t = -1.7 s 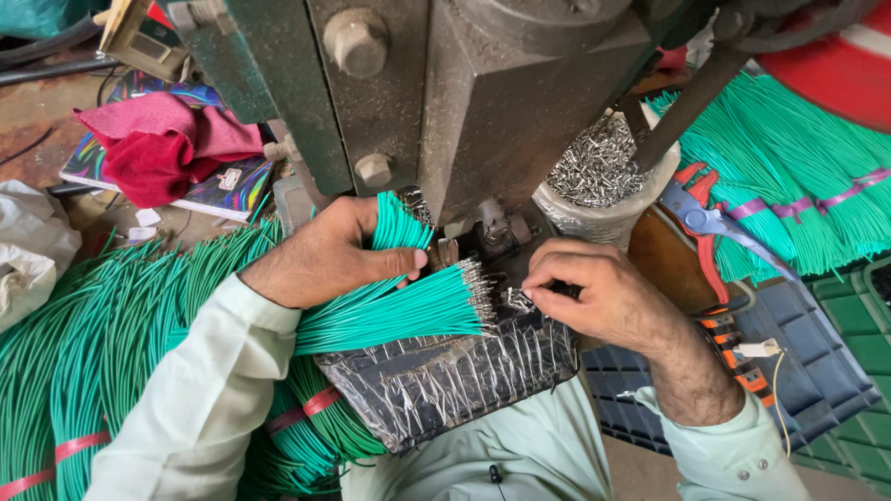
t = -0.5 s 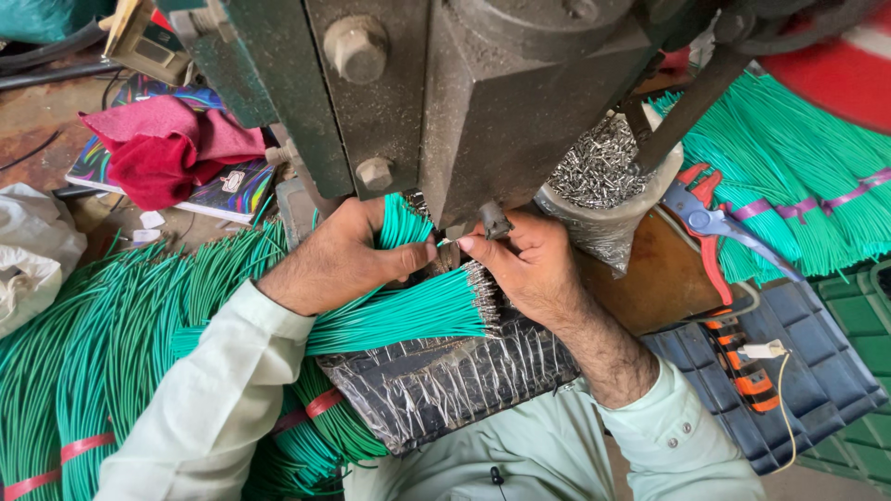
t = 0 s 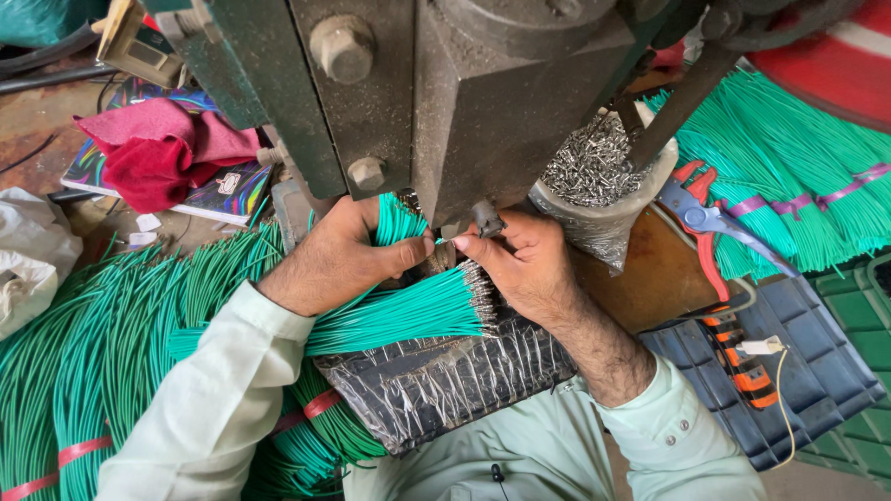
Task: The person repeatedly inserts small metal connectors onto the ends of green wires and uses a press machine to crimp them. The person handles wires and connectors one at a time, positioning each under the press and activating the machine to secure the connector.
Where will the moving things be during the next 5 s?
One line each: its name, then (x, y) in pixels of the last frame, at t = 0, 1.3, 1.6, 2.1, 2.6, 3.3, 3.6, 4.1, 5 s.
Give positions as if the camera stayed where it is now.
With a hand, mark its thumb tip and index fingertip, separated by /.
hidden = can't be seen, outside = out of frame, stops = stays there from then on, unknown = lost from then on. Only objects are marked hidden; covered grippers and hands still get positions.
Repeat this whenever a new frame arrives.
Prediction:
left hand: (425, 248)/(424, 251) (424, 252)/(419, 259) (423, 255)/(416, 262) (422, 253)/(415, 262) (426, 267)/(423, 255) (423, 253)/(413, 267) stops
right hand: (462, 241)/(467, 244) (524, 283)/(521, 272) (517, 238)/(512, 233) (466, 243)/(474, 246) (493, 267)/(482, 260) (515, 244)/(511, 240) (475, 241)/(477, 238) (467, 246)/(467, 245) (482, 243)/(475, 236)

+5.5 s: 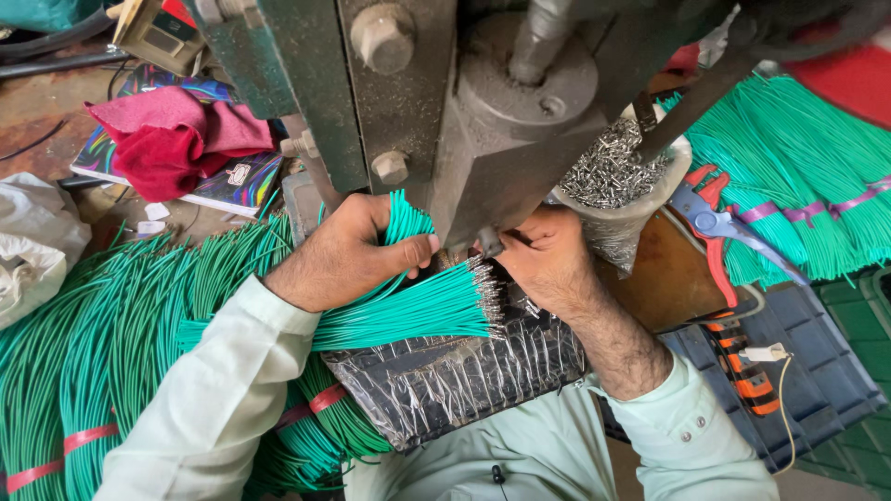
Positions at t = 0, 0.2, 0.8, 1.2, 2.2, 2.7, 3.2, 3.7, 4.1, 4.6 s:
left hand: (432, 247)/(423, 263) (435, 249)/(427, 258) (433, 252)/(430, 255) (433, 252)/(427, 260) (437, 260)/(433, 258) (433, 253)/(426, 263) (436, 252)/(426, 265) (439, 257)/(436, 251) (436, 256)/(436, 256) (435, 253)/(425, 264)
right hand: (484, 235)/(483, 235) (478, 249)/(474, 241) (505, 245)/(498, 238) (477, 242)/(489, 246) (540, 292)/(542, 282) (496, 249)/(485, 242) (475, 250)/(481, 254) (485, 259)/(478, 248) (529, 284)/(527, 276) (489, 246)/(490, 241)

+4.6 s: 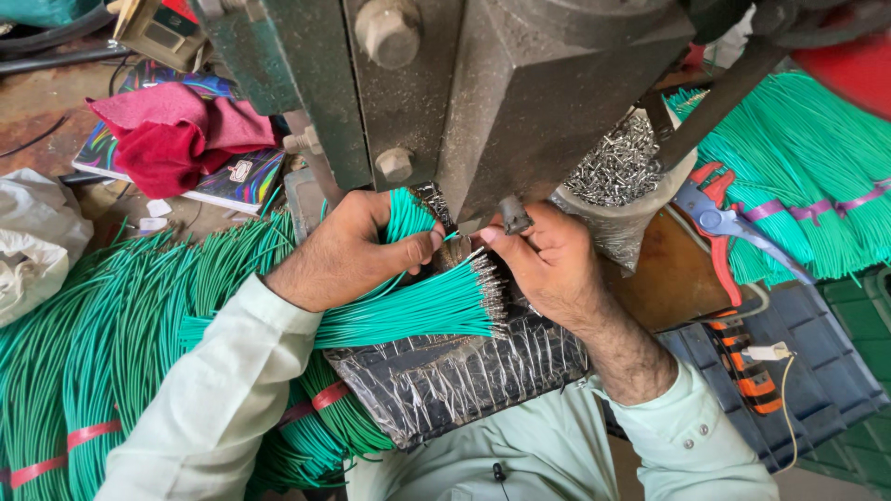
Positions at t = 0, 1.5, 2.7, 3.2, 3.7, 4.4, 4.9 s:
left hand: (437, 244)/(427, 255) (436, 244)/(428, 255) (432, 252)/(441, 244) (436, 245)/(429, 257) (434, 243)/(427, 256) (440, 256)/(439, 254) (434, 252)/(426, 257)
right hand: (492, 237)/(494, 232) (521, 235)/(515, 225) (538, 293)/(531, 282) (492, 238)/(492, 233) (477, 239)/(488, 248) (539, 270)/(535, 263) (486, 238)/(494, 239)

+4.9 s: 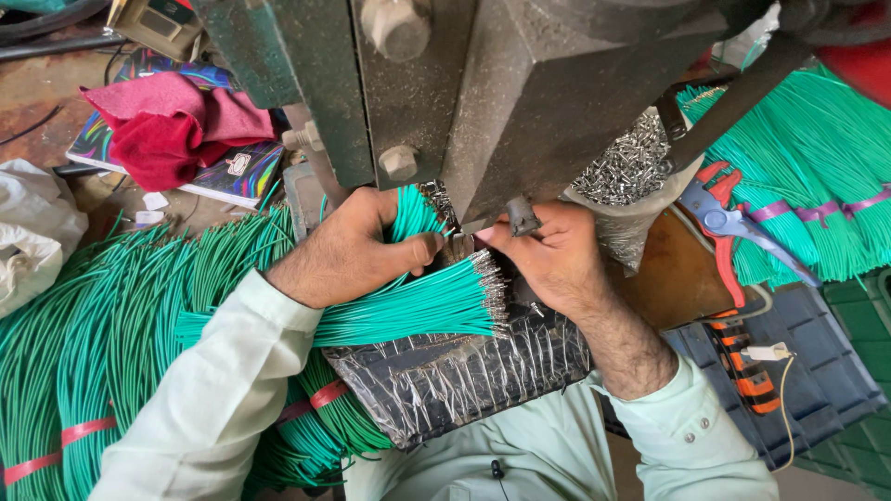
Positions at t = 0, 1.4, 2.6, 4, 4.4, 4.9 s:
left hand: (435, 248)/(427, 253) (436, 240)/(430, 250) (433, 247)/(431, 248) (437, 244)/(427, 254) (439, 243)/(425, 256) (442, 270)/(436, 247)
right hand: (488, 235)/(496, 236) (476, 235)/(487, 239) (481, 238)/(494, 245) (492, 233)/(494, 226) (485, 232)/(483, 236) (566, 202)/(558, 189)

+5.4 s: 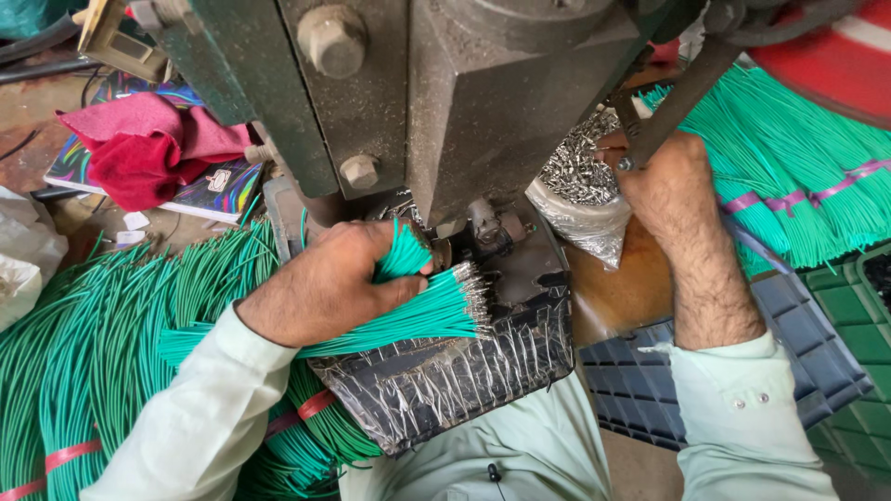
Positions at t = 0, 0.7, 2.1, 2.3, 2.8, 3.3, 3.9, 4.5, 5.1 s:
bunch of green wires: (404, 253) (401, 240) (397, 237) (397, 233) (398, 235) (398, 233) (396, 232) (396, 237) (390, 234)
fanned bundle of green wires with metal tips: (415, 316) (400, 330) stops
left hand: (422, 291)/(421, 264) (426, 280)/(425, 274) (424, 279)/(418, 262) (424, 264)/(418, 267) (425, 268)/(421, 265) (426, 269)/(417, 267) (418, 259)/(410, 270) (422, 277)/(417, 262) (419, 263)/(413, 266)
right hand: (612, 154)/(612, 139) (526, 272)/(519, 265) (502, 291)/(493, 280) (511, 302)/(511, 292) (513, 301)/(509, 290) (532, 252)/(521, 245) (465, 249)/(472, 248) (503, 266)/(496, 256) (526, 256)/(514, 238)

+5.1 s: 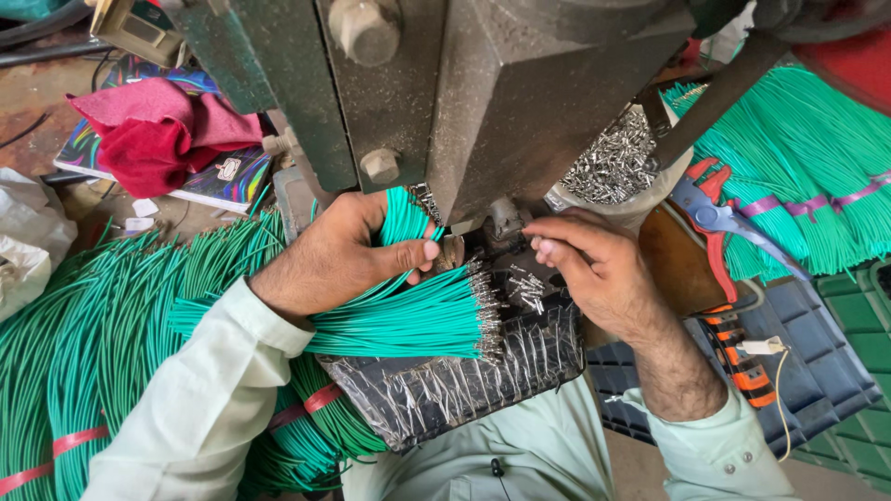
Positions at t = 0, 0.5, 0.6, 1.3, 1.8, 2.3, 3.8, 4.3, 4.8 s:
left hand: (435, 251)/(428, 255) (431, 247)/(420, 261) (432, 248)/(422, 260) (440, 269)/(435, 245) (432, 248)/(426, 254) (429, 246)/(426, 254) (430, 247)/(424, 258) (439, 266)/(433, 250) (431, 251)/(425, 255)
right hand: (543, 248)/(532, 229) (483, 239)/(487, 237) (478, 240)/(488, 242) (552, 280)/(540, 268) (513, 236)/(508, 227) (481, 235)/(489, 237) (478, 240)/(489, 241) (511, 269)/(503, 257) (531, 248)/(529, 239)

